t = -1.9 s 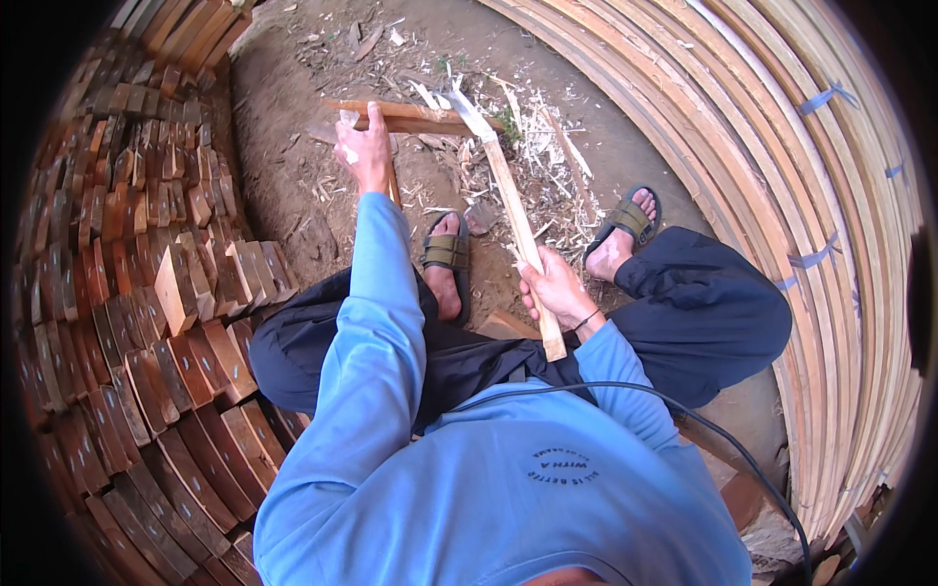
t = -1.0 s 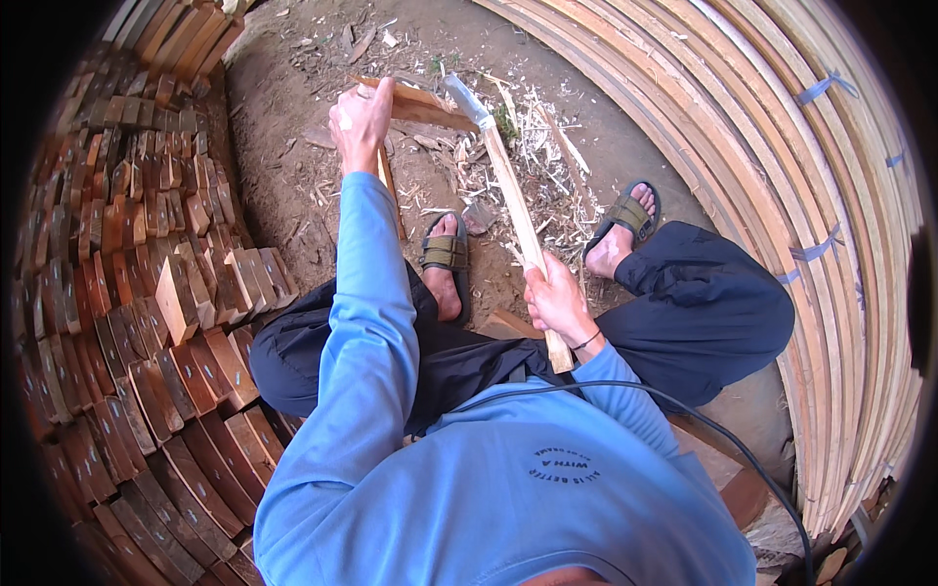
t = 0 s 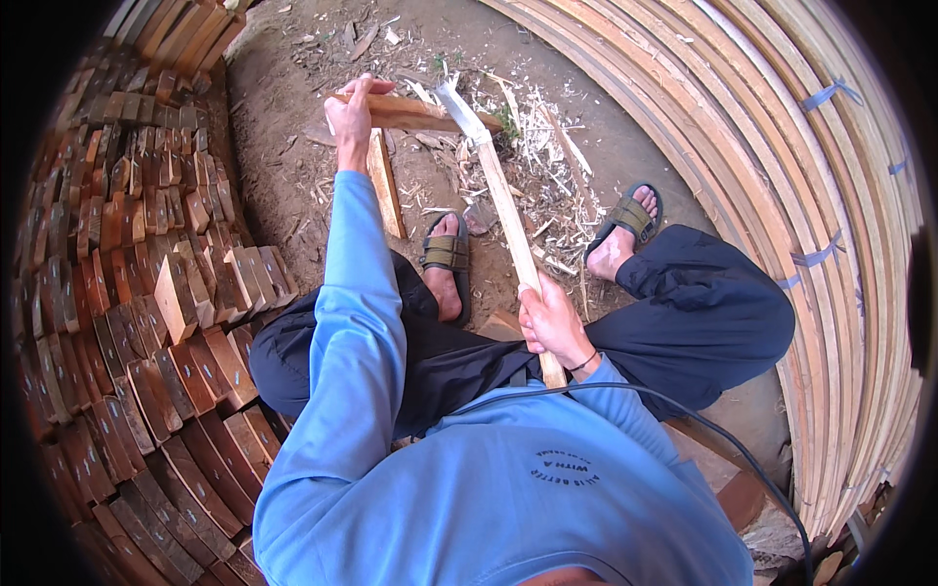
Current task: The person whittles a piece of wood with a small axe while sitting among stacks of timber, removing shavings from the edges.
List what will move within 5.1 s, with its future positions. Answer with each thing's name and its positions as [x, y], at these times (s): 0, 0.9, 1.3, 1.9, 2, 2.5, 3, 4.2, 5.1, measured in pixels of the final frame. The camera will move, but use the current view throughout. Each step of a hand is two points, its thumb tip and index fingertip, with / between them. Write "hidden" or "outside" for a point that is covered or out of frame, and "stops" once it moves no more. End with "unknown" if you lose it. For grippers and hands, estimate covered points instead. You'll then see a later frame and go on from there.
long-handled chopping blade (small axe): [507, 209] [491, 204] [488, 194] [530, 234] [546, 207] [508, 214] [521, 208] [490, 154] [502, 209]
left hand: [369, 79]/[381, 84] [353, 90]/[378, 91] [359, 77]/[383, 82] [340, 89]/[363, 91] [339, 94]/[364, 96] [343, 100]/[369, 102] [356, 91]/[376, 95] [355, 99]/[370, 105] [370, 92]/[379, 103]
right hand: [520, 287]/[520, 289] [507, 279]/[515, 278] [502, 275]/[513, 262] [548, 311]/[544, 308] [561, 296]/[561, 301] [543, 295]/[546, 311] [555, 282]/[554, 279] [524, 258]/[534, 258] [526, 264]/[529, 284]

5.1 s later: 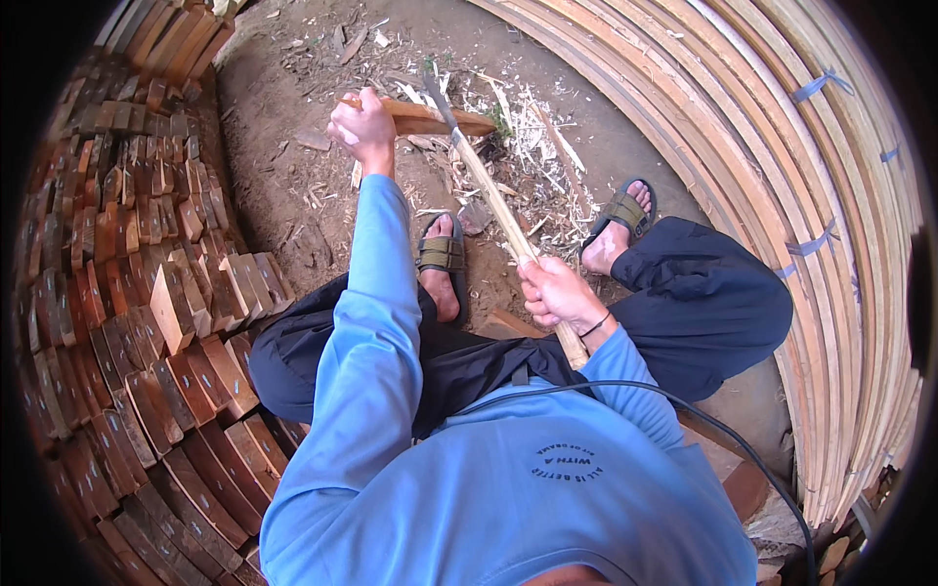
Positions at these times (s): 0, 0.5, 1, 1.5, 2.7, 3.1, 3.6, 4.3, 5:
long-handled chopping blade (small axe): [498, 208] [494, 200] [492, 199] [491, 208] [507, 210] [495, 171] [581, 169] [600, 178] [610, 195]
left hand: [364, 94]/[373, 105] [353, 100]/[369, 108] [353, 103]/[368, 108] [354, 103]/[367, 112] [376, 91]/[382, 100] [379, 85]/[371, 92] [348, 73]/[356, 64] [386, 33]/[374, 25] [403, 29]/[392, 20]
right hand: [524, 262]/[527, 282] [526, 258]/[535, 259] [520, 254]/[530, 256] [515, 263]/[526, 258] [533, 260]/[529, 280] [522, 272]/[531, 272] [560, 223]/[555, 250] [574, 239]/[571, 247] [578, 249]/[579, 272]

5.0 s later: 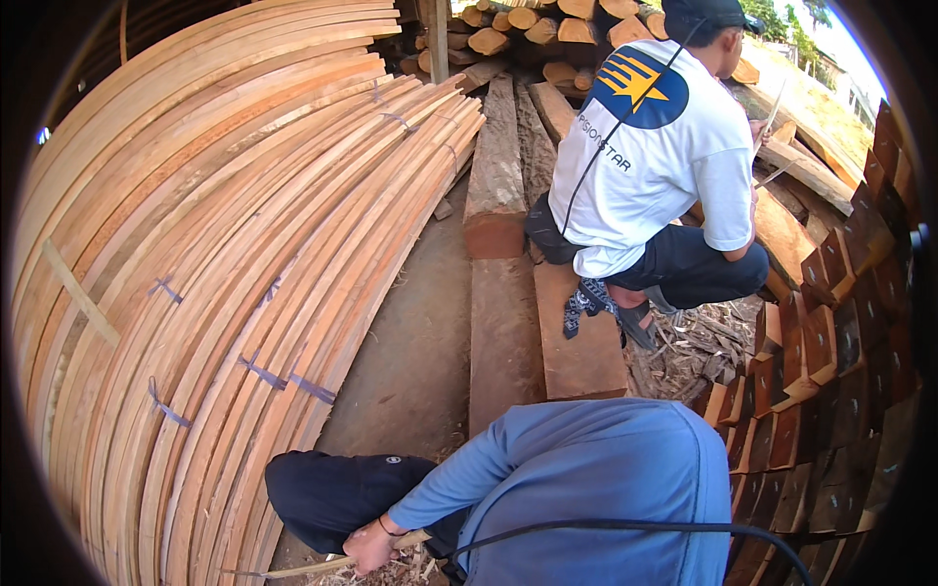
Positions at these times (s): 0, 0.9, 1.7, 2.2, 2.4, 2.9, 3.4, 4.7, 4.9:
long-handled chopping blade (small axe): [317, 567] [330, 574] [343, 579] [328, 585] outside outside outside outside outside
right hand: [362, 573]/[379, 563] [373, 567]/[382, 561] [386, 569]/[392, 560] [364, 572]/[380, 567] [365, 585]/[380, 578] outside/[379, 582] outside/[383, 582] outside/[379, 582] outside/[395, 578]

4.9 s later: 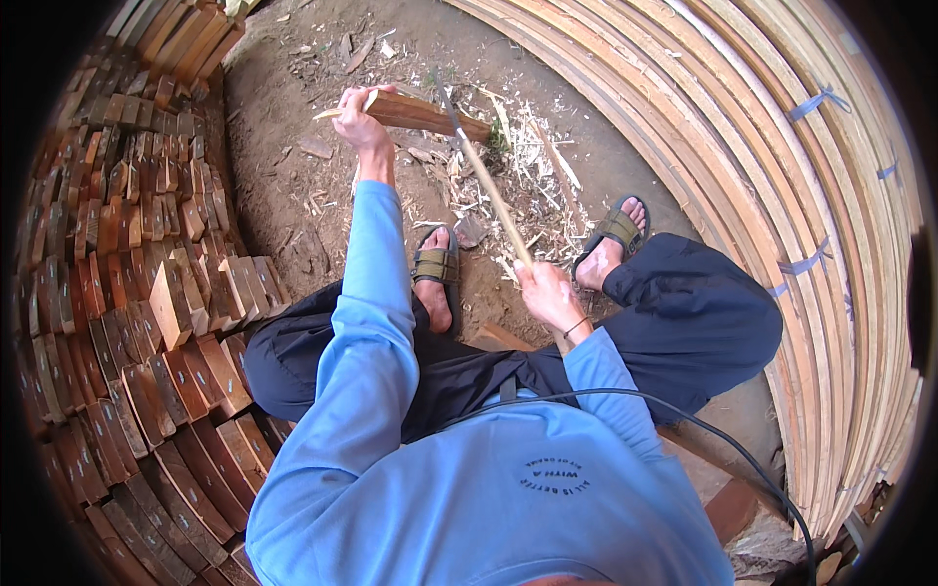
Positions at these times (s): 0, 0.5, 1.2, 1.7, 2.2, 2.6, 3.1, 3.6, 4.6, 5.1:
long-handled chopping blade (small axe): [497, 202] [509, 178] [505, 228] [507, 216] [531, 169] [499, 170] [496, 163] [485, 202] [488, 211] [484, 203]
right hand: [519, 257]/[528, 275] [524, 246]/[533, 268] [537, 300]/[546, 301] [540, 290]/[550, 297] [544, 261]/[543, 278] [526, 240]/[531, 266] [519, 247]/[525, 265] [509, 264]/[520, 278] [510, 268]/[522, 286] [510, 269]/[525, 286]

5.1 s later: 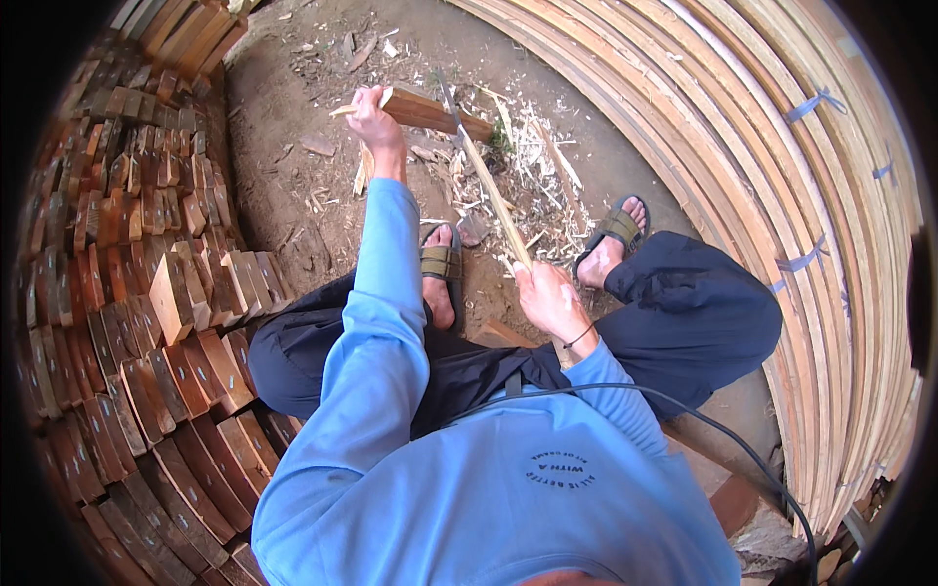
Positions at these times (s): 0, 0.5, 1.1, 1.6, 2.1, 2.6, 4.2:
long-handled chopping blade (small axe): [495, 199] [495, 198] [508, 169] [510, 164] [499, 196] [504, 157] [494, 195]
right hand: [519, 265]/[533, 282] [518, 259]/[525, 274] [523, 255]/[532, 268] [521, 255]/[527, 268] [518, 262]/[528, 273] [517, 261]/[525, 276] [518, 249]/[526, 261]

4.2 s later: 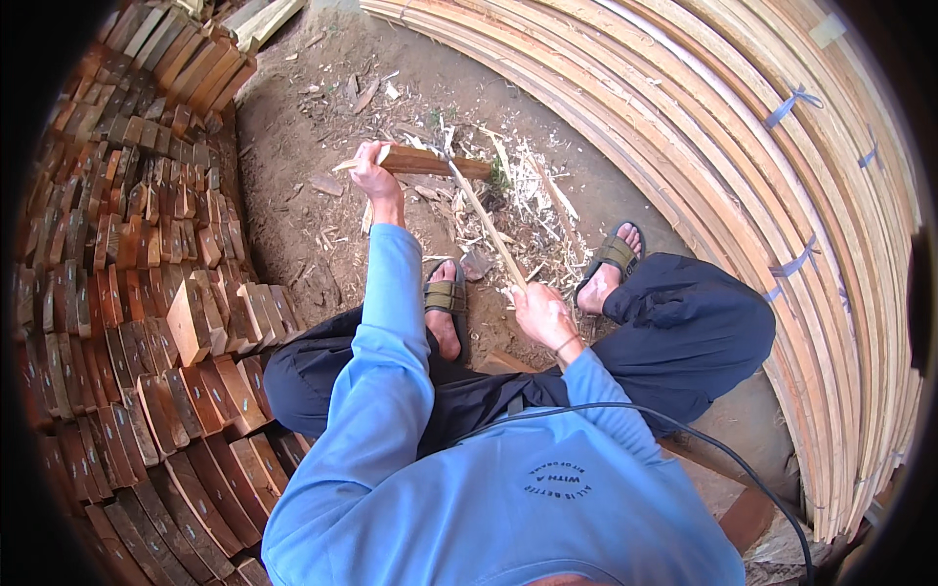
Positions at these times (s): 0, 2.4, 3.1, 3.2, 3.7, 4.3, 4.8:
long-handled chopping blade (small axe): [490, 230] [528, 210] [528, 214] [534, 192] [510, 236] [515, 182] [509, 176]
brown piece of wood with a tapered end: [431, 163] [473, 116] [447, 144] [444, 146] [446, 146] [433, 155] [438, 156]
thin pale wooden stick: [344, 166] hidden [372, 126] [364, 130] [374, 132] [350, 147] [353, 148]
right hand: [515, 280]/[523, 290] [537, 266]/[547, 288] [540, 273]/[544, 304] [545, 270]/[551, 295] [532, 293]/[537, 316] [532, 269]/[540, 286] [524, 269]/[530, 281]

